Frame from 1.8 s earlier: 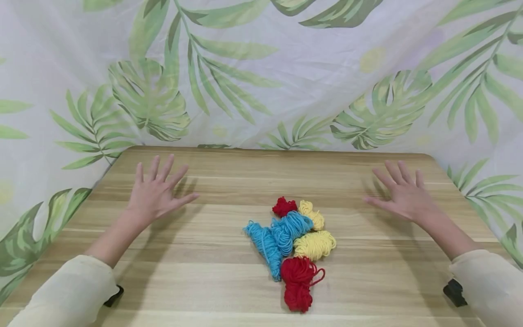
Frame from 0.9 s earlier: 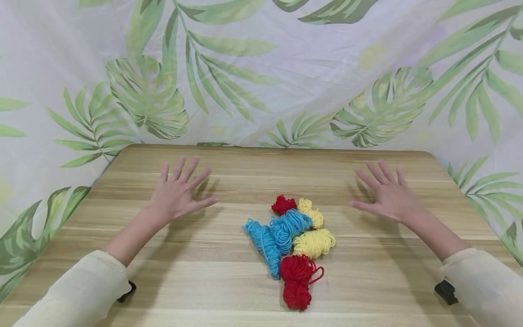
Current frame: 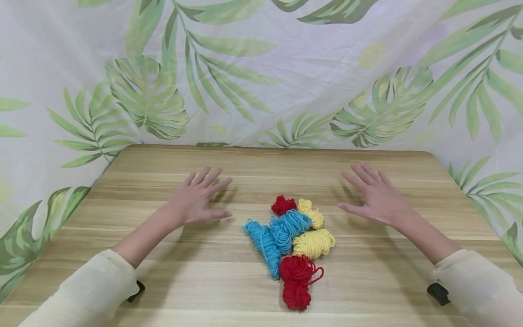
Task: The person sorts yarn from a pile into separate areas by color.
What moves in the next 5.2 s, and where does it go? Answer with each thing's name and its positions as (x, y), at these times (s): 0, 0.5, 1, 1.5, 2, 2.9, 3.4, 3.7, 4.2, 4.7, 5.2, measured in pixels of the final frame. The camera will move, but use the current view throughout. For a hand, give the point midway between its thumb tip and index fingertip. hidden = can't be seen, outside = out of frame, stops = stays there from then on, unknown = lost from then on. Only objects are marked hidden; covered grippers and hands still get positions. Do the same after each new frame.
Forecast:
long blue yarn bundle: (264, 243) (264, 243) (264, 243) (264, 243) (264, 244) (260, 243) (253, 238) (249, 233) (243, 221) (238, 206) (229, 188)
left hand: (222, 194) (235, 203) (243, 214) (246, 223) (247, 229) (243, 223) (236, 216) (232, 211) (226, 202) (217, 189) (204, 176)
right hand: (330, 188) (322, 191) (317, 194) (314, 197) (308, 200) (297, 203) (292, 208) (292, 208) stops

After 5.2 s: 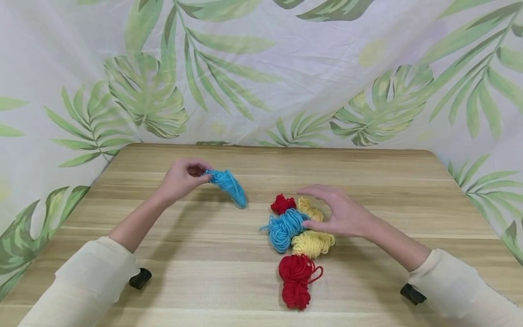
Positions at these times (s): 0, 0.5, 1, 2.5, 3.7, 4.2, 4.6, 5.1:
long blue yarn bundle: (229, 186) (218, 174) (201, 174) (170, 192) stops
round blue yarn bundle: (285, 229) (285, 229) (285, 229) (285, 229) (282, 231) (278, 225) (274, 221) (271, 218)
left hand: (204, 174) (189, 167) (172, 165) (152, 174) (148, 177) (152, 176) (156, 174) (159, 172)
right hand: (290, 208) (289, 213) (286, 220) (282, 225) (284, 222) (282, 217) (278, 213) (275, 209)

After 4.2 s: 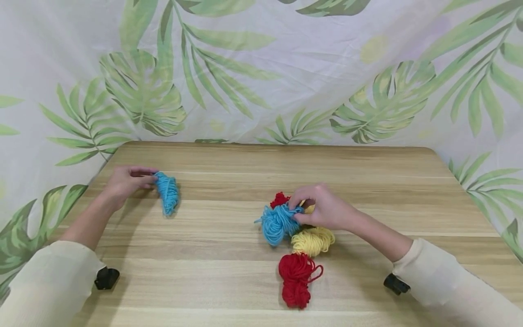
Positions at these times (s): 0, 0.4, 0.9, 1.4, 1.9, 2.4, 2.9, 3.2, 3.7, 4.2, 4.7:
round blue yarn bundle: (279, 223) (275, 219) (271, 216) (263, 212) (249, 206) (240, 201) (235, 198) (234, 197) (222, 194) (214, 189) (212, 182)
right hand: (282, 215) (278, 211) (275, 208) (267, 204) (252, 197) (242, 193) (238, 189) (235, 188) (223, 186) (215, 181) (212, 173)

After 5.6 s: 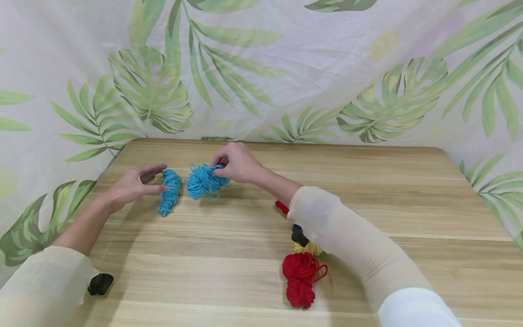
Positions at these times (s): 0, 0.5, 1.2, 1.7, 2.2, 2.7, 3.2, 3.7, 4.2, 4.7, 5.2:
round blue yarn bundle: (204, 181) (200, 184) (198, 187) (196, 178) (195, 176) (193, 181) stops
right hand: (203, 173) (198, 174) (192, 177) (192, 172) (192, 169) (185, 179) (182, 189) (184, 186) (187, 183) (202, 178) (217, 177)

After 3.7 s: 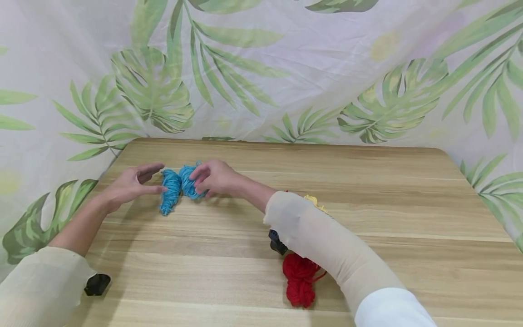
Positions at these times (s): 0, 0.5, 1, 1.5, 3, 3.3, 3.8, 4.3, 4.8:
right hand: (185, 186) (188, 183) (203, 177) (218, 177) (269, 182) (276, 183) (286, 187) (297, 190) (304, 194)

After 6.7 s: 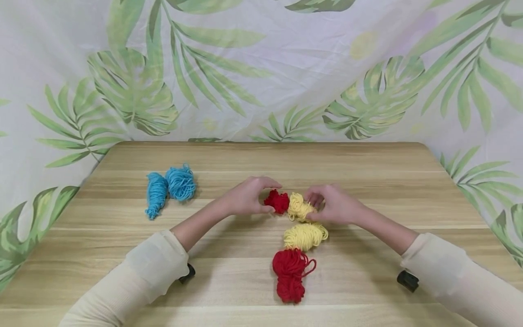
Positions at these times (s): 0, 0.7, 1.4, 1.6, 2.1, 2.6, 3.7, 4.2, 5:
small yellow yarn bundle: (301, 208) (304, 195) (304, 186) (304, 184) (303, 180) (303, 175) (303, 169) (301, 164) (297, 163)
left hand: (268, 197) (272, 197) (279, 202) (281, 204) (286, 216) (291, 229) (291, 237) stops
right hand: (296, 211) (302, 198) (302, 190) (302, 188) (300, 183) (299, 178) (299, 172) (298, 167) (293, 165)

